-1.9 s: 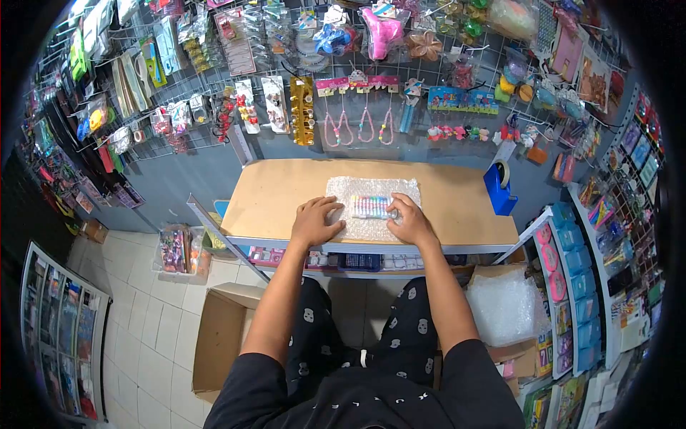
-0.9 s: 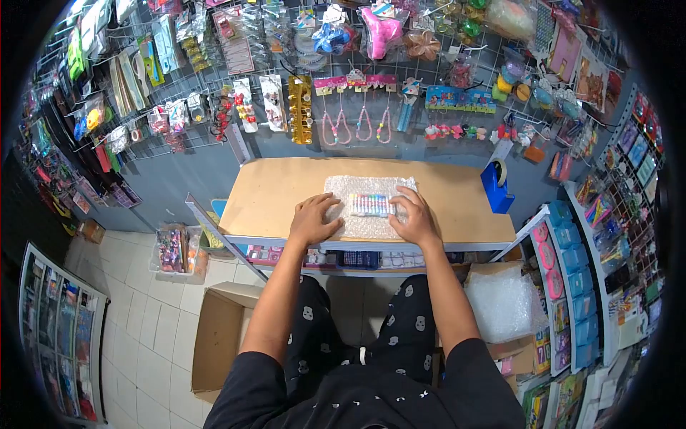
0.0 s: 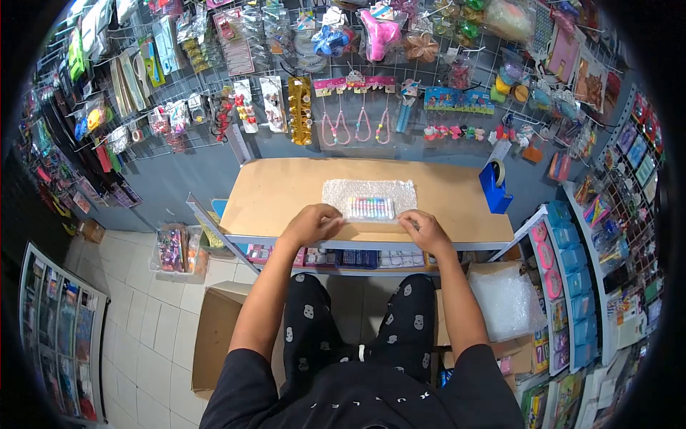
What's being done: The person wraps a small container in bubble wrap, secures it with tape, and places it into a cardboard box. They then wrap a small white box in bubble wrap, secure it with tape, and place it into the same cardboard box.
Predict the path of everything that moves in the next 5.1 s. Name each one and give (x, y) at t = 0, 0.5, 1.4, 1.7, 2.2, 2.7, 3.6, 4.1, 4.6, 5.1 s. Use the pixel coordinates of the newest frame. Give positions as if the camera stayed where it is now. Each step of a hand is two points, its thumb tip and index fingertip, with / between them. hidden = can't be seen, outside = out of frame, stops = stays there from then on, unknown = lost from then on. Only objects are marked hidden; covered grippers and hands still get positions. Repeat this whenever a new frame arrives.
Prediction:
left hand: (342, 223)/(341, 218) (344, 195)/(339, 196) (346, 197)/(348, 195) (346, 198)/(348, 197) (354, 198)/(358, 184) (375, 208)/(375, 198) (370, 212)/(378, 207) (367, 214)/(368, 209) stops
right hand: (401, 221)/(402, 220) (398, 195)/(400, 195) (395, 196)/(397, 195) (395, 199)/(396, 198) (395, 201)/(398, 199) (399, 196)/(403, 195) (391, 208)/(399, 209) (391, 205)/(399, 207) (386, 210)/(398, 197) (379, 204)/(380, 193)

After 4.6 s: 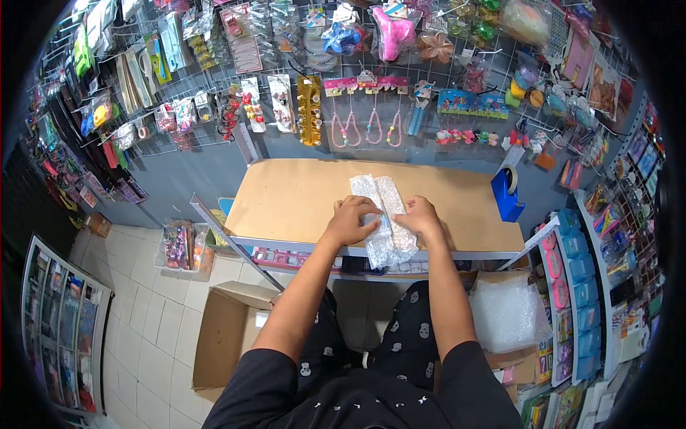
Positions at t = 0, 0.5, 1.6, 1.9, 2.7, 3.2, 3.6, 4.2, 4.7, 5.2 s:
bubble wrap sheet: (383, 221) (382, 220) (377, 222) (377, 221) (371, 224) (370, 224) (371, 224) (370, 223) (370, 221) (370, 211)
left hand: (378, 225)/(379, 215) (378, 225)/(378, 214) (377, 226)/(376, 207) (377, 226)/(376, 210) (375, 218)/(373, 209) (374, 220)/(372, 211) (374, 221)/(373, 211) (371, 234)/(375, 221) (371, 240)/(376, 221) (370, 235)/(369, 231)
right hand: (396, 216)/(408, 202) (389, 209)/(390, 198) (377, 215)/(381, 203) (393, 230)/(401, 213) (389, 259)/(382, 244) (380, 268)/(374, 257) (395, 262)/(381, 239) (392, 255)/(370, 245) (390, 253)/(370, 246) (374, 239)/(379, 238)

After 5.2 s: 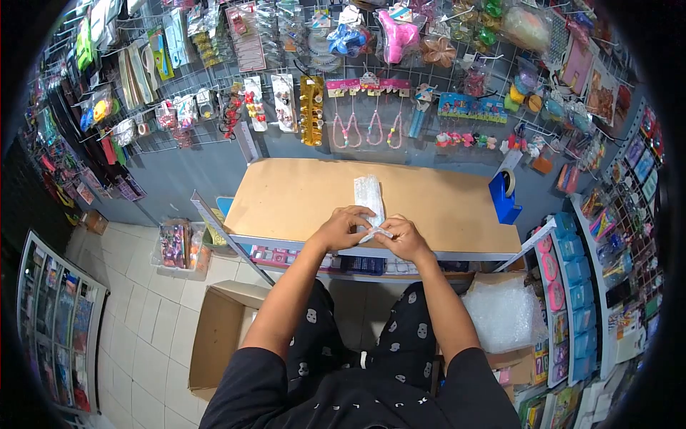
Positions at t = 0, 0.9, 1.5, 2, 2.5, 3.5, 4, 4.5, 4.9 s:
bubble wrap sheet: (371, 211) (370, 210) (369, 210) (370, 210) (370, 210) (375, 211) (379, 226) (375, 230) (374, 230)
left hand: (370, 235)/(369, 231) (373, 228)/(371, 222) (371, 220)/(370, 222) (369, 217)/(370, 217) (370, 219)/(370, 215) (378, 235)/(371, 228) (355, 227)/(362, 212) (360, 220)/(363, 207) (362, 223)/(364, 209)
right hand: (374, 239)/(379, 238) (372, 221)/(374, 224) (376, 217)/(378, 216) (377, 217)/(379, 219) (378, 217)/(382, 218) (404, 205)/(406, 201) (410, 216)/(409, 211) (400, 235)/(398, 232) (383, 241)/(365, 234)

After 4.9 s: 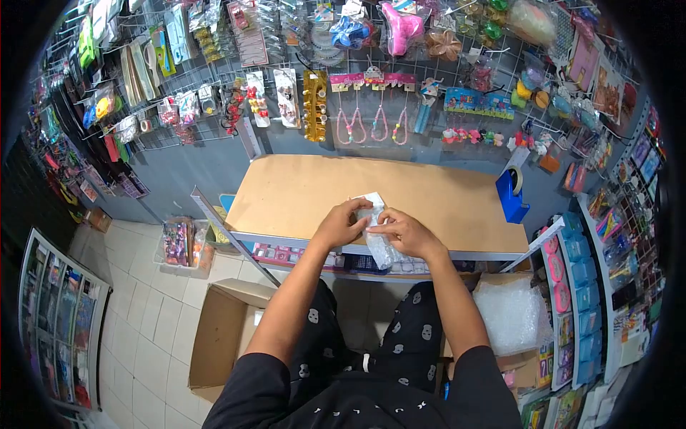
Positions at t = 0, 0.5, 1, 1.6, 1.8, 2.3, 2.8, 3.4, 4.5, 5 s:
left hand: (367, 220)/(368, 207) (375, 230)/(370, 205) (374, 234)/(371, 206) (372, 237)/(372, 206) (371, 237)/(372, 206) (363, 226)/(369, 202) (372, 231)/(375, 220) (372, 223)/(375, 218) (368, 220)/(367, 205) (369, 219)/(369, 214)
right hand: (388, 239)/(369, 232) (393, 247)/(377, 239) (395, 254)/(375, 243) (388, 256)/(372, 248) (381, 250)/(373, 240) (368, 227)/(373, 222) (379, 228)/(379, 212) (383, 217)/(384, 216) (380, 217)/(383, 208) (383, 221)/(380, 217)

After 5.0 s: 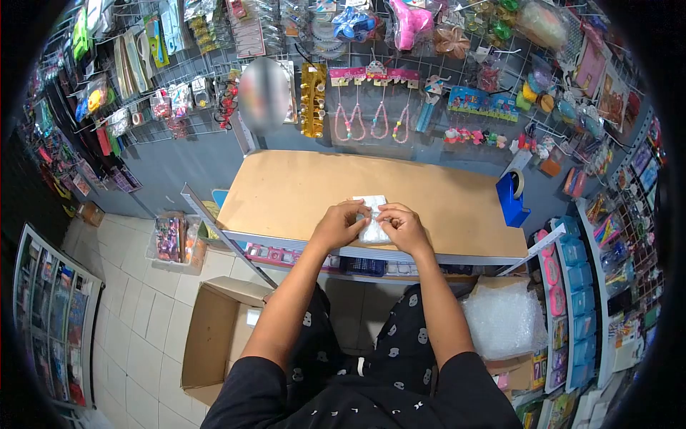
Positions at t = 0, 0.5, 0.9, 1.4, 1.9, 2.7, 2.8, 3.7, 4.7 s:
piece of clear tape: hidden hidden hidden hidden hidden (520, 208) (521, 208) (521, 210) (466, 231)
right hand: (381, 222)/(379, 218) (418, 214)/(422, 202) (532, 196)/(531, 198) (522, 202)/(521, 206) (524, 209)/(524, 211) (525, 209)/(520, 216) (524, 210)/(519, 217) (523, 213)/(521, 217) (471, 227)/(469, 219)

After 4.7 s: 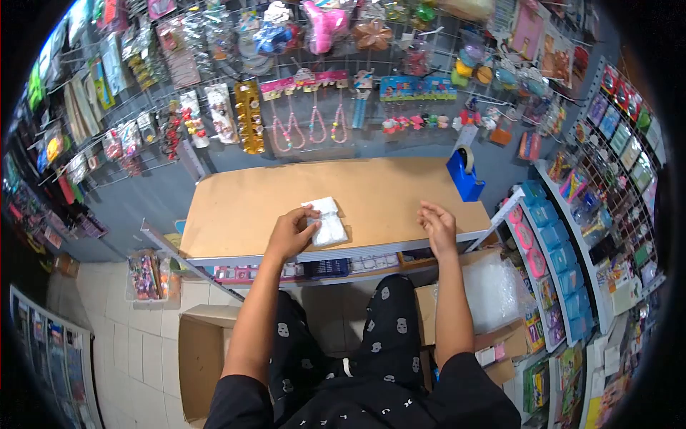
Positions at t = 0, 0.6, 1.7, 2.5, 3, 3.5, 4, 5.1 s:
piece of clear tape: (420, 216) (346, 216) (347, 219) (343, 219) (331, 215) (321, 215) stops
right hand: (425, 210)/(421, 203) (348, 218)/(345, 207) (348, 223)/(345, 209) (348, 223)/(345, 216) (334, 218)/(333, 218) (326, 214)/(326, 215) stops

